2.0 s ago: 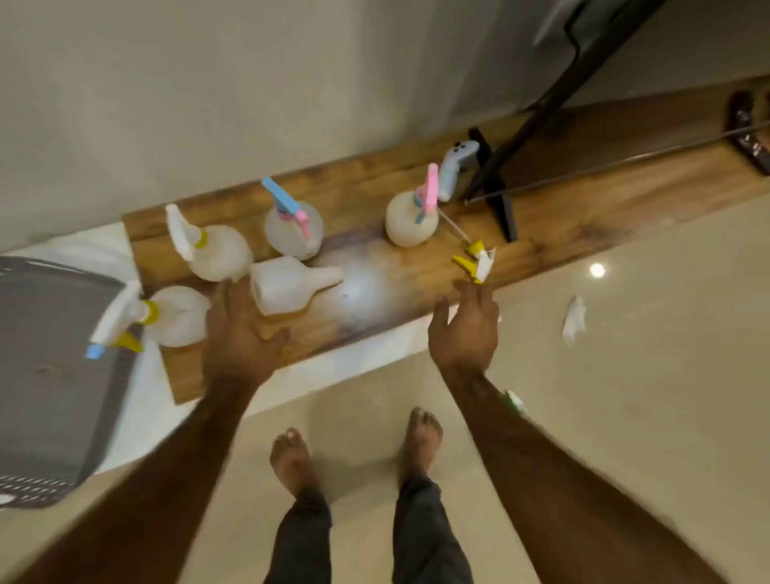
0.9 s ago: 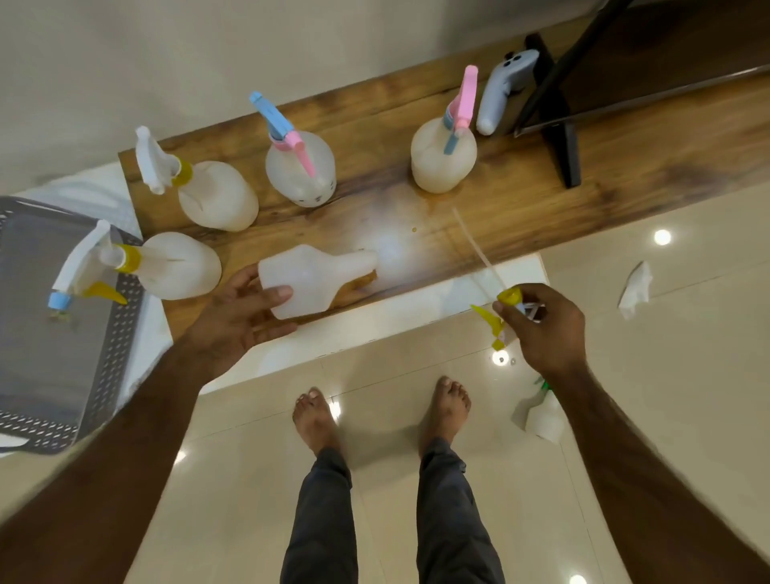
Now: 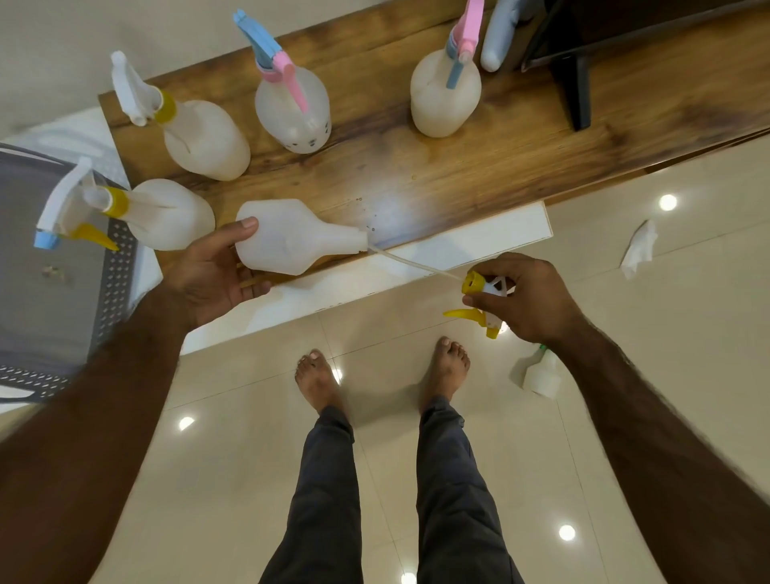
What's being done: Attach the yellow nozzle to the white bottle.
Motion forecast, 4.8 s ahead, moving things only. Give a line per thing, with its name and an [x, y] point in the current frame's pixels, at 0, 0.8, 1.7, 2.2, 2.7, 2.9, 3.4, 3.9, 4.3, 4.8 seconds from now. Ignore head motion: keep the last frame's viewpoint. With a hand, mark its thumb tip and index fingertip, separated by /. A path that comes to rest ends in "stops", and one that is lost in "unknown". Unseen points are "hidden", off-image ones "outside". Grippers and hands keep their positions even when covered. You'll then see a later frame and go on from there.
white plastic bottle: [292, 237] [342, 256] [344, 259] [344, 257] [344, 252] [335, 261] [340, 247] [331, 245] [316, 261] [338, 239]
yellow and white spray nozzle: [487, 301] [442, 289] [443, 296] [444, 293] [443, 284] [436, 267] [443, 268] [435, 285] [414, 280] [448, 258]
left hand: [257, 226]/[269, 225] [305, 252]/[328, 227] [308, 202]/[335, 238] [339, 211]/[342, 215] [344, 204]/[341, 263] [305, 225]/[313, 278] [330, 219]/[342, 213] [329, 208]/[332, 232] [317, 210]/[306, 285] [333, 234]/[329, 214]
right hand: [465, 298]/[471, 276] [410, 286]/[412, 268] [414, 292]/[415, 275] [415, 283]/[414, 276] [413, 276]/[416, 265] [414, 277]/[417, 253] [417, 272]/[415, 255] [409, 271]/[407, 264] [397, 292]/[399, 267] [424, 231]/[427, 226]

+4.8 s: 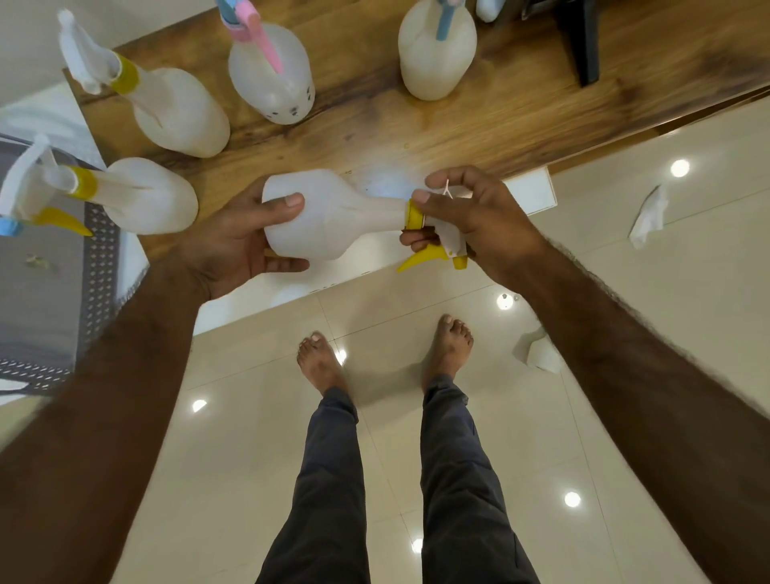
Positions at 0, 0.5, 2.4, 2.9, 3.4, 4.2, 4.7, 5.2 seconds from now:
white plastic bottle: [321, 214] [319, 213] hidden [322, 216] [328, 183] [339, 287] [165, 357] outside
yellow and white spray nozzle: [443, 231] [440, 232] [439, 223] [440, 216] [454, 227] [444, 243] outside outside
left hand: [314, 209]/[314, 188] [287, 186]/[306, 188] unknown
right hand: [415, 202]/[420, 197] [404, 213]/[406, 217] [416, 232]/[414, 210] [417, 222]/[415, 207] [426, 197]/[415, 212] [409, 251]/[417, 257] [86, 378]/[122, 353] outside

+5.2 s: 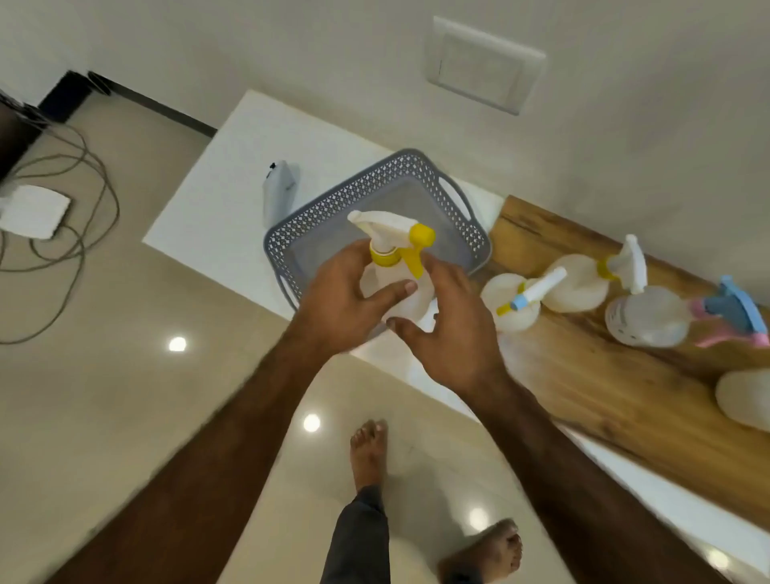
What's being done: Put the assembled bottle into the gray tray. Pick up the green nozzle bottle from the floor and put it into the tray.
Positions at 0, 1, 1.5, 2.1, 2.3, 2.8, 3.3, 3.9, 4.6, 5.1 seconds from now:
white plastic bottle: [396, 284] [409, 183] stops
yellow and white spray nozzle: [390, 234] [419, 142] stops
spray bottle with blue tip and yellow trigger: [513, 301] [513, 301] [512, 302] [427, 238] [375, 223] [361, 208] stops
left hand: [412, 285]/[396, 260] [408, 202]/[398, 166] [512, 330]/[524, 277] [448, 257]/[406, 217] [396, 235]/[358, 204] [381, 224]/[350, 202] [467, 297]/[457, 281] outside outside outside
right hand: [389, 320]/[415, 261] [399, 227]/[434, 205] [493, 326]/[536, 318] [428, 261]/[454, 229] [381, 246]/[397, 209] [374, 234]/[386, 204] [485, 305]/[497, 293] outside outside outside

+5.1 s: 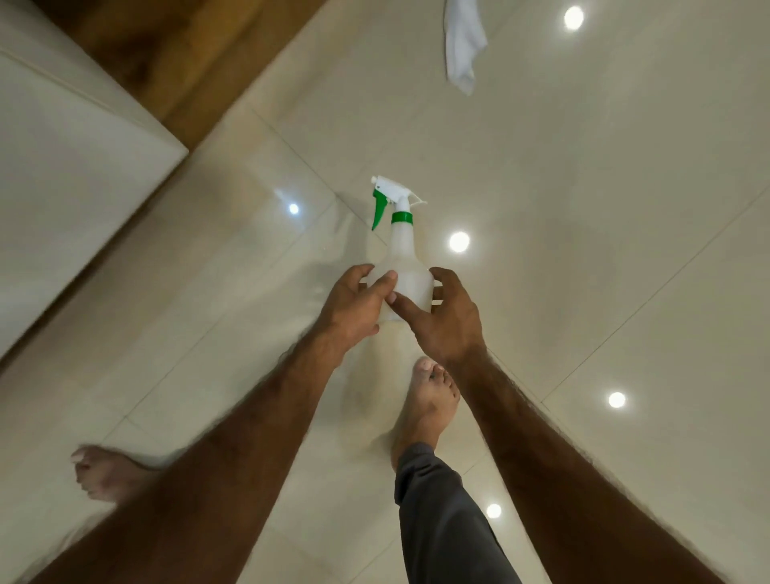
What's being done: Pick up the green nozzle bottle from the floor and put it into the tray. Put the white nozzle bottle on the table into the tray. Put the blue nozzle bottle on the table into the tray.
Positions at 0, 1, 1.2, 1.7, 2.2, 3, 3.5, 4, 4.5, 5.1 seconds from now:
spray bottle with green trigger: [402, 277] hidden hidden hidden outside outside stops

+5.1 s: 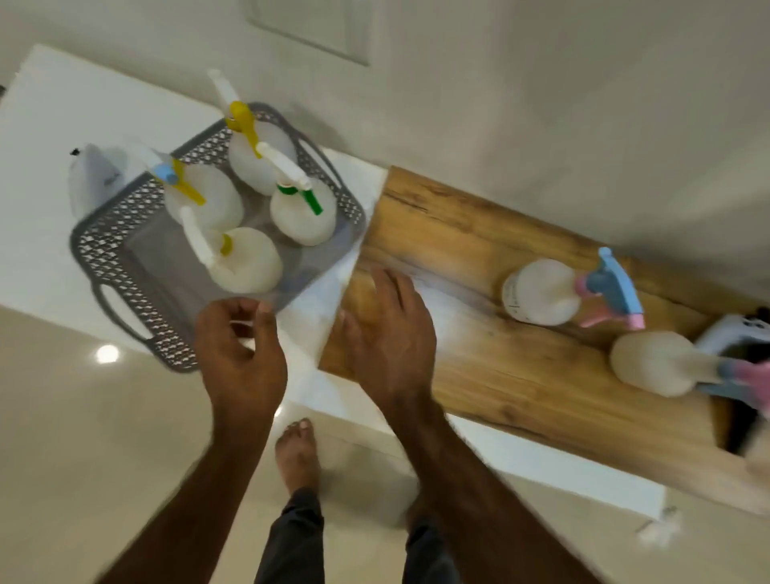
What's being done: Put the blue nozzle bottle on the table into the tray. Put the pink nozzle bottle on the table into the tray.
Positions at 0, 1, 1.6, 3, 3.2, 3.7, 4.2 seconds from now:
spray bottle with blue nozzle: [546, 291] [543, 290] [372, 280] [150, 245] [172, 245] [133, 247] [133, 247]
left hand: [262, 307]/[258, 309] [532, 296]/[519, 271] [363, 301]/[339, 256] unknown
right hand: [345, 309]/[377, 272] [533, 305]/[575, 277] [356, 319]/[415, 259] [133, 282]/[160, 223] [131, 287]/[160, 237] [345, 373]/[348, 352] [650, 400]/[687, 406]

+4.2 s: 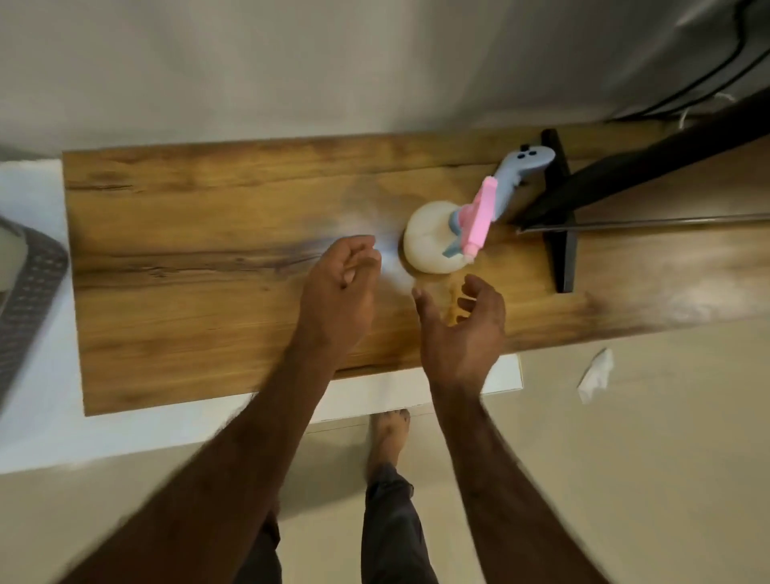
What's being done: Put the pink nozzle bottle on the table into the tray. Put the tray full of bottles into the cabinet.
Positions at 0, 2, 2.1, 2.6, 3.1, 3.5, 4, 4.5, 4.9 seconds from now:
spray bottle with pink nozzle: [440, 235] outside outside outside stops
gray plastic tray: [22, 295] [22, 295] [22, 295] [22, 295] outside outside outside [163, 472] [438, 570]
left hand: [376, 251]/[378, 242] outside outside outside outside outside outside outside outside
right hand: [420, 286]/[470, 272] outside outside outside outside outside outside/[30, 301] [353, 502]/[337, 517] outside

